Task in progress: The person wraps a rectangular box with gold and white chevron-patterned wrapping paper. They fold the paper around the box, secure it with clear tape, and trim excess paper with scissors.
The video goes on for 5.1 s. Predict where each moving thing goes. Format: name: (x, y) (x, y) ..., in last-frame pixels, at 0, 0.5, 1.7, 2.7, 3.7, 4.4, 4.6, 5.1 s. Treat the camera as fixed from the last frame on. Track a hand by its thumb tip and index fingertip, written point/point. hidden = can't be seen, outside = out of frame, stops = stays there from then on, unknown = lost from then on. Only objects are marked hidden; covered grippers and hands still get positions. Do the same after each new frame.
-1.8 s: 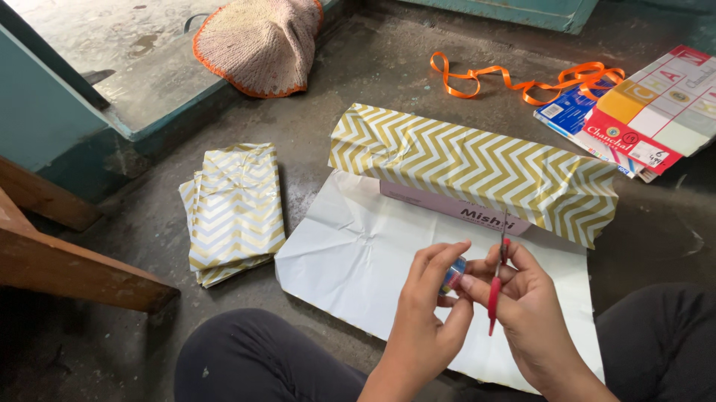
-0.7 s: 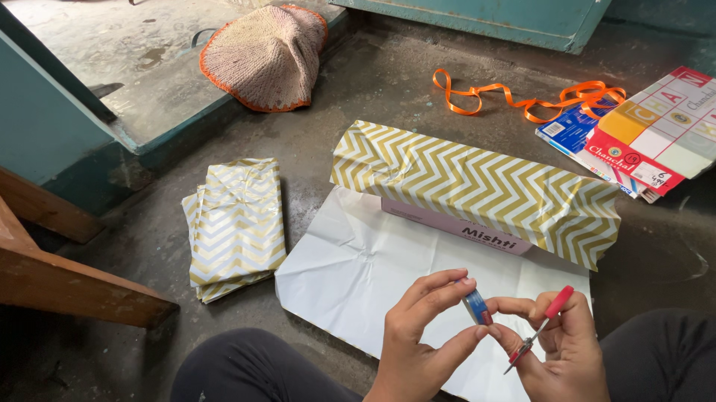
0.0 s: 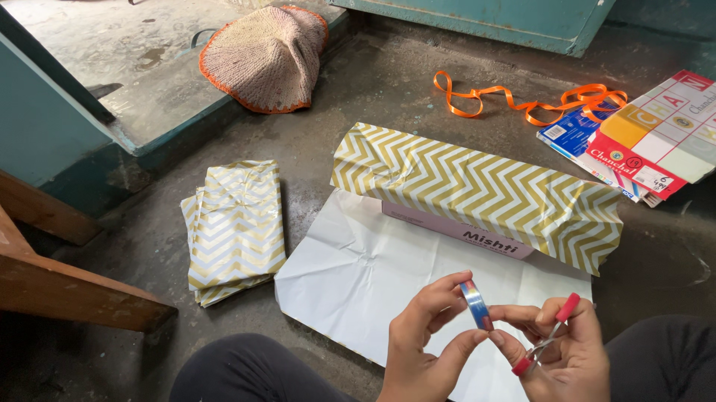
red-handled scissors: (543, 344) (536, 312) (414, 370) stops
small clear tape roll with blue core: (477, 306) (440, 282) (399, 266) (445, 289) (438, 294) (444, 299) (446, 302) (448, 304)
left hand: (482, 331)/(464, 298) (426, 284)/(427, 268) (376, 266)/(388, 270) (443, 299)/(438, 266) (419, 278)/(442, 280) (421, 277)/(447, 296) (422, 278)/(447, 300) (425, 280)/(447, 303)
right hand: (501, 335)/(538, 318) (497, 311)/(502, 288) (427, 299)/(431, 288) (458, 303)/(437, 294) (459, 309)/(442, 301) (465, 307)/(448, 307) (460, 311)/(442, 312) (459, 313)/(439, 314)

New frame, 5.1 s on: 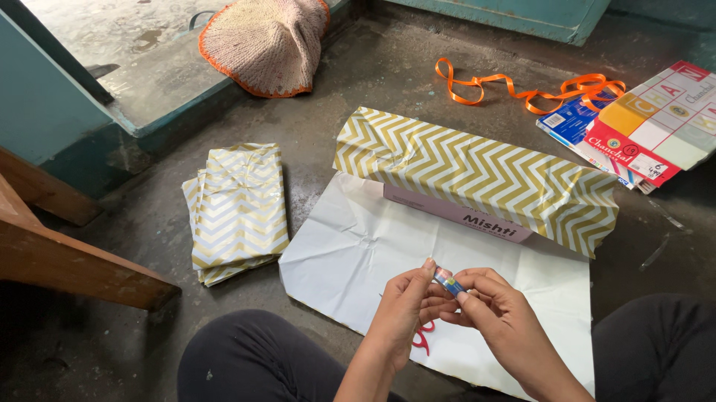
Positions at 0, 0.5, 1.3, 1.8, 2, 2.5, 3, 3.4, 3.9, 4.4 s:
small clear tape roll with blue core: (450, 283) (452, 285) (452, 273) (454, 269) (452, 272) (453, 280) (454, 272) (456, 270) stops
left hand: (427, 259)/(448, 282) (429, 260)/(449, 280) (431, 267)/(434, 257) (442, 275)/(441, 268) (437, 281)/(437, 269) (441, 294)/(437, 270) (446, 279)/(446, 263) (448, 280)/(447, 271) (452, 280)/(449, 269) (441, 268)/(446, 263)
right hand: (461, 291)/(441, 292) (473, 291)/(447, 289) (458, 289)/(453, 278) (459, 294)/(454, 276) (457, 296)/(451, 279) (453, 300)/(449, 284) (456, 292)/(452, 279) (458, 290)/(452, 275) (461, 290)/(456, 274) (461, 291)/(458, 274)

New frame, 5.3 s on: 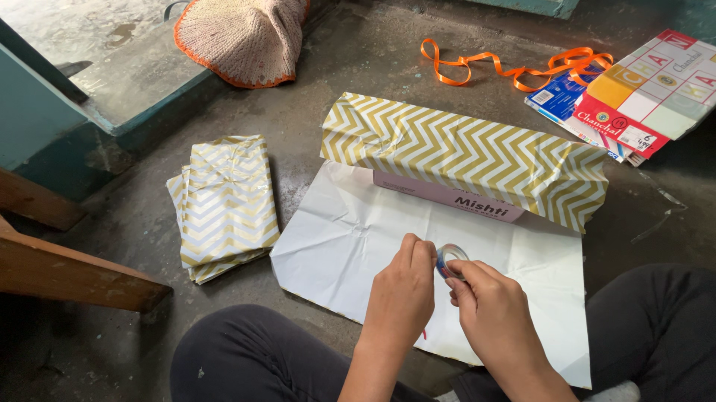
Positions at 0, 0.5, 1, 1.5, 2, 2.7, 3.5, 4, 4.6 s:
small clear tape roll with blue core: (451, 260) (454, 255) (454, 260) (453, 260) (448, 257) (423, 243) hidden hidden hidden
left hand: (427, 268)/(426, 260) (433, 255)/(429, 245) (437, 258)/(434, 257) (432, 266)/(432, 260) (427, 251)/(420, 251) (414, 187)/(412, 184) (396, 170)/(399, 171) (395, 173)/(399, 172) (394, 176)/(400, 172)
right hand: (452, 281)/(449, 268) (456, 275)/(452, 261) (455, 280)/(454, 265) (449, 272)/(453, 266) (444, 275)/(446, 253) (413, 246)/(418, 220) (395, 222)/(406, 198) (396, 224)/(403, 192) (402, 228)/(408, 187)

